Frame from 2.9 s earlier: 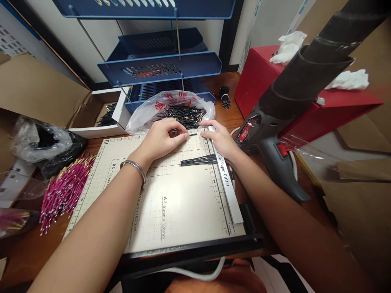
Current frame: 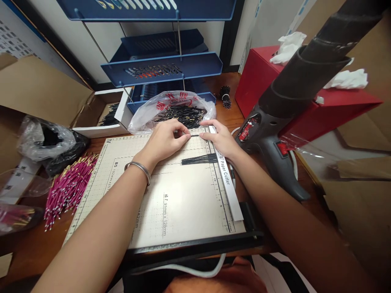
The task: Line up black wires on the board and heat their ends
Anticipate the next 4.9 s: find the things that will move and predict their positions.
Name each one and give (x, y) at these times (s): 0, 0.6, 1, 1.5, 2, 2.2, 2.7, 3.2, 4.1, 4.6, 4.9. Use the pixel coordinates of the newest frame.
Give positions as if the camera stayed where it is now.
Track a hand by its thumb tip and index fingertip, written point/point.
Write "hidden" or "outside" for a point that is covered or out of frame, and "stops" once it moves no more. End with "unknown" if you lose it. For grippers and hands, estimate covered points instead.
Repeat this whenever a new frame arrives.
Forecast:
short black wire: hidden hidden hidden hidden hidden (208, 155) (200, 148) (193, 140) stops
left hand: (189, 136)/(189, 137) (190, 135)/(189, 137) (189, 136)/(189, 137) (190, 134)/(189, 135) (204, 151)/(204, 156) (203, 153)/(206, 159) (196, 146)/(195, 151) (187, 140)/(187, 144) (190, 142)/(189, 146) stops

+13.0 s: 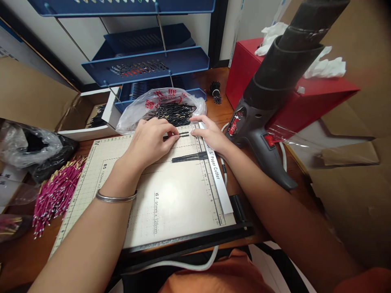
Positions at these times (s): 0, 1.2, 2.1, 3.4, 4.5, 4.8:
short black wire: hidden (197, 153) (192, 155) (184, 142) stops
left hand: (177, 136)/(176, 138) (192, 150)/(193, 156) (188, 156)/(188, 159) (181, 140)/(178, 144) stops
right hand: (192, 132)/(190, 121) (193, 131)/(189, 121) (193, 131)/(190, 121) (192, 140)/(191, 118) stops

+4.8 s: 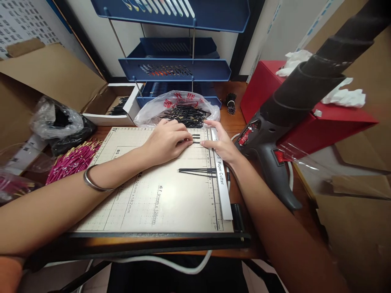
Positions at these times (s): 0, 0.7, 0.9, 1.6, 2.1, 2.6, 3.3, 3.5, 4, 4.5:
short black wire: hidden hidden hidden hidden hidden (206, 168) (204, 168) (200, 159) (194, 152) (193, 145)
left hand: (192, 139)/(189, 142) (191, 141)/(188, 142) (190, 141)/(187, 142) (191, 139)/(187, 141) (191, 139)/(187, 141) (202, 162)/(202, 167) (200, 165)/(199, 170) (197, 159)/(195, 163) (191, 150)/(188, 152) (188, 146)/(186, 147)

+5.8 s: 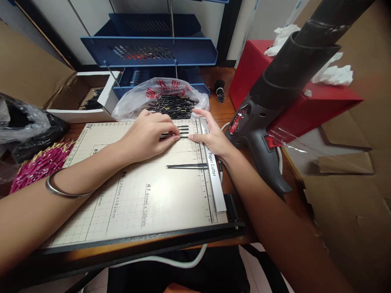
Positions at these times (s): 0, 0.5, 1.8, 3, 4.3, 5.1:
short black wire: hidden hidden (192, 165) (184, 154) (181, 142) (181, 142)
left hand: (180, 137)/(176, 139) (179, 137)/(176, 140) (189, 163)/(185, 165) (180, 156)/(180, 157) (175, 143)/(174, 145) (175, 142)/(174, 145)
right hand: (188, 139)/(191, 112) (189, 138)/(191, 112) (192, 135)/(193, 113) (192, 135)/(195, 111) (191, 141)/(196, 106) (188, 142)/(196, 105)

